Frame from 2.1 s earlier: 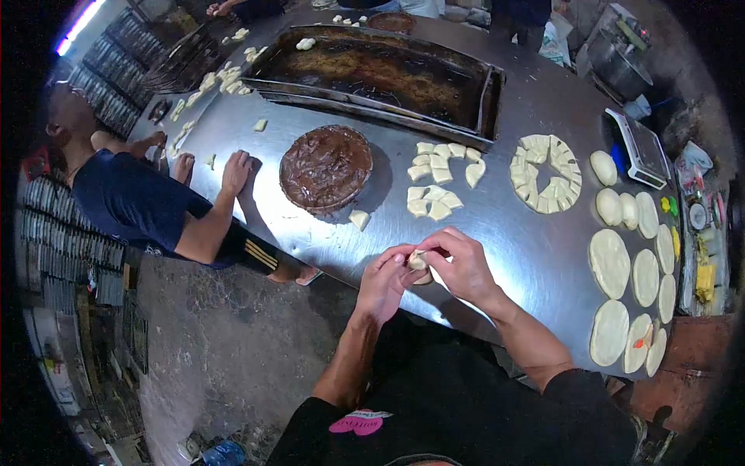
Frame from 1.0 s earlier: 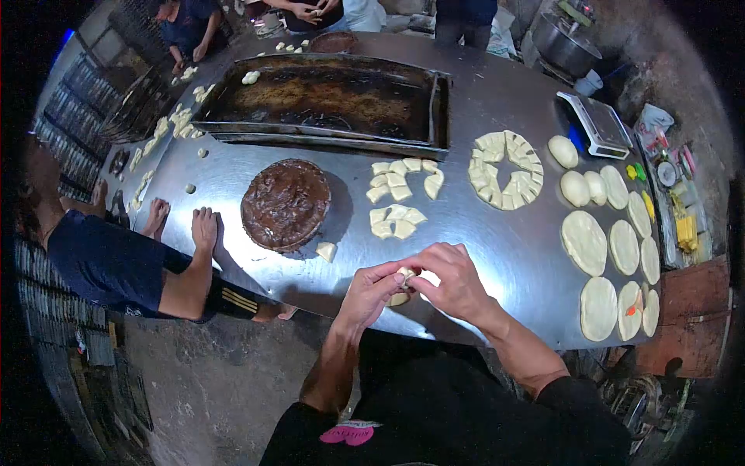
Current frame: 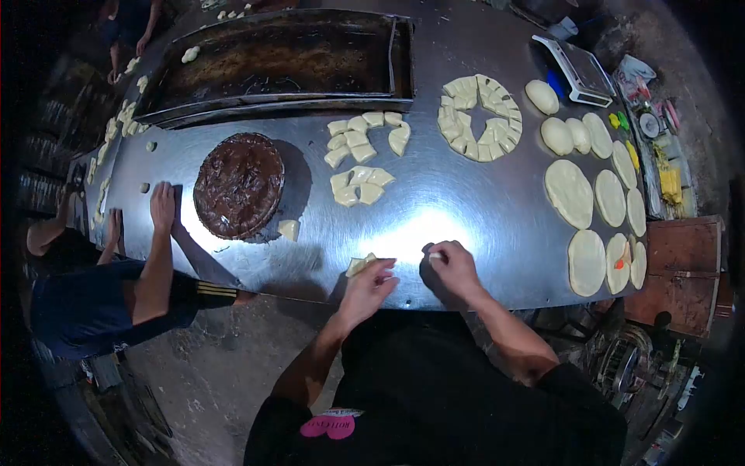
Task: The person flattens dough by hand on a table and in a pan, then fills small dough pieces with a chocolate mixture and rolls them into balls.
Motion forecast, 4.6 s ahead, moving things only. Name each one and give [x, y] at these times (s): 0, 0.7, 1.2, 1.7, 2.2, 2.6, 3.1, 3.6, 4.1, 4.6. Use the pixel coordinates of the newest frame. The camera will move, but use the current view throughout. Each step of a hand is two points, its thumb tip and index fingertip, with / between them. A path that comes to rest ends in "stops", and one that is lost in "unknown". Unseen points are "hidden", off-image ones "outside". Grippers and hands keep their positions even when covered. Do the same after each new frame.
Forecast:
small dough piece 1: [435, 255] [445, 256] [419, 243] [427, 232] [433, 222] [437, 215] [432, 210] stops
small dough piece 2: [355, 268] [355, 268] [347, 269] [338, 271] [315, 289] [297, 279] [381, 265] [380, 251] [243, 176] [256, 195]
left hand: [393, 276]/[392, 259] [435, 263]/[432, 257] [377, 252]/[372, 246] [360, 282]/[356, 270] [312, 287]/[307, 284] [290, 282]/[289, 267] [371, 262]/[376, 255] [364, 254]/[372, 240] [281, 278]/[273, 264] [258, 292]/[257, 283]
right hand: [432, 258]/[432, 250] [460, 262]/[460, 251] [418, 248]/[416, 237] [438, 265]/[435, 263] [441, 227]/[441, 224] [433, 219]/[439, 204] [420, 239]/[420, 209] [385, 247]/[379, 220] [258, 176]/[237, 167] [273, 188]/[247, 192]

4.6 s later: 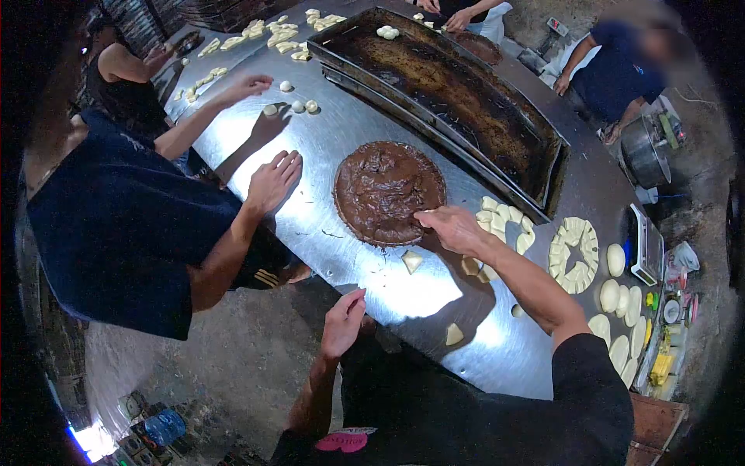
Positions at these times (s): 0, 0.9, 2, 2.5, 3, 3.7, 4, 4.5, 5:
small dough piece 2: [424, 221] [465, 300] [467, 305] [520, 342] [514, 355] [512, 327] hidden hidden hidden
left hand: [362, 301]/[361, 291] [447, 302]/[449, 294] [460, 303]/[469, 291] [506, 358]/[503, 339] [508, 370]/[509, 351] [516, 326]/[517, 321] [469, 331]/[469, 319] [470, 347]/[467, 342] [470, 327]/[465, 314]
right hand: [438, 226]/[417, 213] [485, 307]/[474, 283] [484, 311]/[489, 303] [525, 352]/[527, 352] [518, 356]/[518, 351] [525, 329]/[525, 320] [516, 364]/[520, 360] [543, 341]/[546, 339] [517, 353]/[521, 347]

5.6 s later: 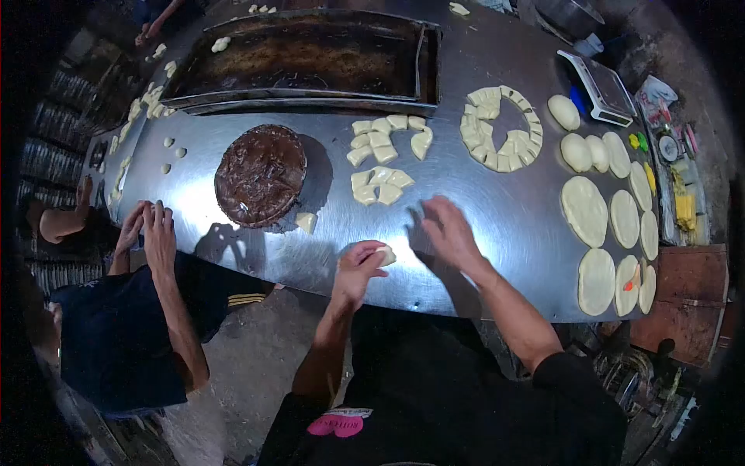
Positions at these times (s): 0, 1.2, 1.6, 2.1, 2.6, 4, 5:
small dough piece 3: [384, 256] [286, 188] [325, 234] [356, 270] [306, 240] [456, 266] hidden
left hand: [381, 252]/[383, 245] [294, 273]/[290, 260] [306, 243]/[307, 236] [343, 269]/[339, 260] [294, 242]/[301, 223] [454, 272]/[455, 251] [436, 206]/[448, 198]
right hand: [427, 221]/[430, 203] [289, 197]/[273, 195] [324, 235]/[308, 224] [363, 273]/[351, 259] [300, 245]/[294, 235] [465, 258]/[456, 256] [483, 273]/[482, 271]

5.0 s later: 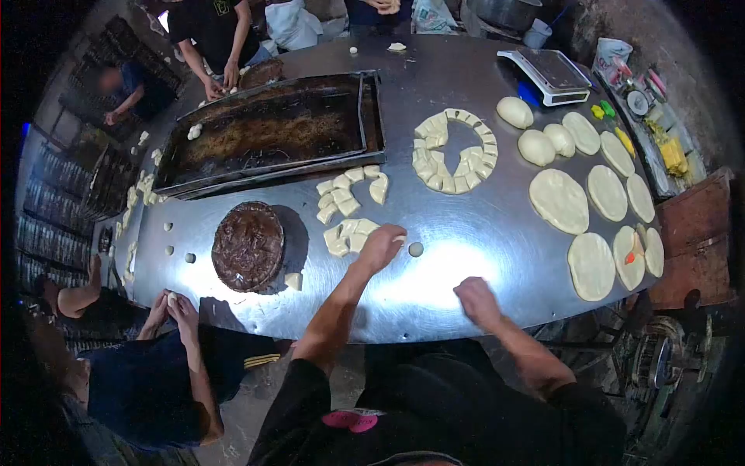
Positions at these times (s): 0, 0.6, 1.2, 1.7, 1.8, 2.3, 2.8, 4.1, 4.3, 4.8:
small dough piece 2: [400, 239] [367, 267] [352, 284] [394, 283] [399, 278] hidden hidden [429, 245] stops
small dough piece 4: [293, 281] [293, 281] [293, 281] [293, 281] [293, 281] [293, 281] [321, 274] [341, 269] [292, 255] [268, 261]
left hand: [401, 242]/[410, 233] [371, 271]/[361, 251] [305, 311]/[300, 299] [386, 291]/[383, 281] [394, 289]/[392, 280] [292, 292]/[288, 294] [315, 274]/[307, 267] [343, 283]/[337, 269] [310, 301]/[294, 283] [276, 302]/[279, 292]
right hand: [460, 293]/[458, 291] [445, 279]/[442, 274] [358, 275]/[354, 267] [396, 277]/[390, 275] [403, 278]/[398, 272] [452, 267]/[454, 265] [440, 287]/[437, 282] [346, 266]/[345, 250] [292, 261]/[286, 239] [268, 261]/[254, 256]

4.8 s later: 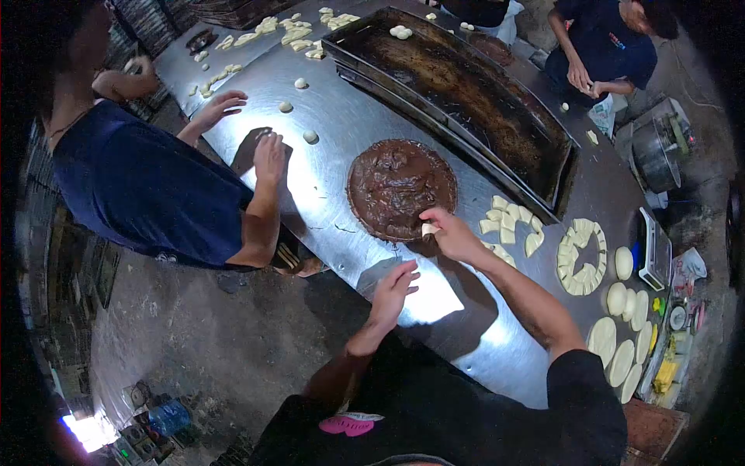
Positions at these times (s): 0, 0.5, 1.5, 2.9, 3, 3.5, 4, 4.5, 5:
small dough piece 4: [430, 228] [494, 302] [477, 315] hidden hidden [538, 296] [533, 302] [533, 310] hidden
left hand: [410, 273]/[414, 263] [487, 308]/[484, 299] [472, 312]/[481, 304] [488, 351]/[482, 342] [499, 341]/[492, 333] [490, 316]/[487, 308] [529, 303]/[540, 289] [526, 321]/[545, 294] [513, 322]/[511, 292]
right hand: [436, 231]/[423, 213] [496, 319]/[506, 292] [490, 320]/[496, 315] [559, 354]/[561, 354] [563, 334]/[564, 333] [543, 298]/[549, 286] [544, 303]/[545, 294] [535, 326]/[548, 298] [528, 329]/[550, 304]

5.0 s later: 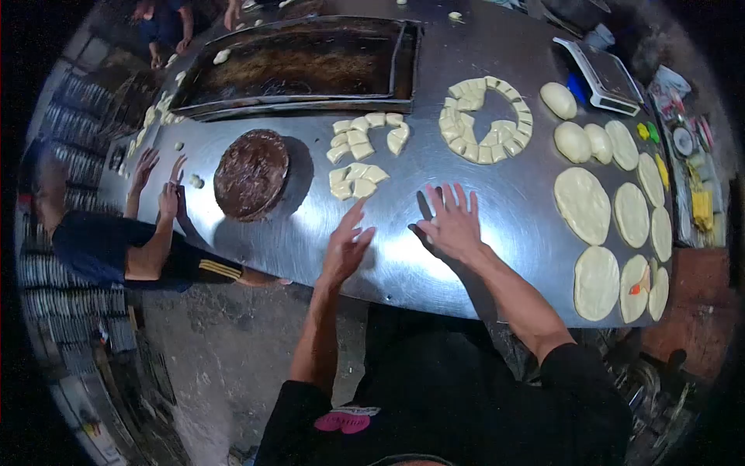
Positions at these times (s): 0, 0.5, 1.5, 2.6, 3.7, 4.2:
small dough piece 5: [338, 176] [338, 176] [299, 221] [379, 215] [277, 223] [319, 250]
left hand: [375, 231]/[360, 201] [341, 299]/[338, 289] [298, 222]/[295, 214] [371, 232]/[373, 216] [262, 234]/[269, 226] [312, 251]/[305, 237]
right hand: [421, 229]/[435, 188] [424, 248]/[426, 241] [335, 82]/[347, 75] [373, 214]/[380, 193] [274, 223]/[266, 213] [325, 254]/[315, 242]

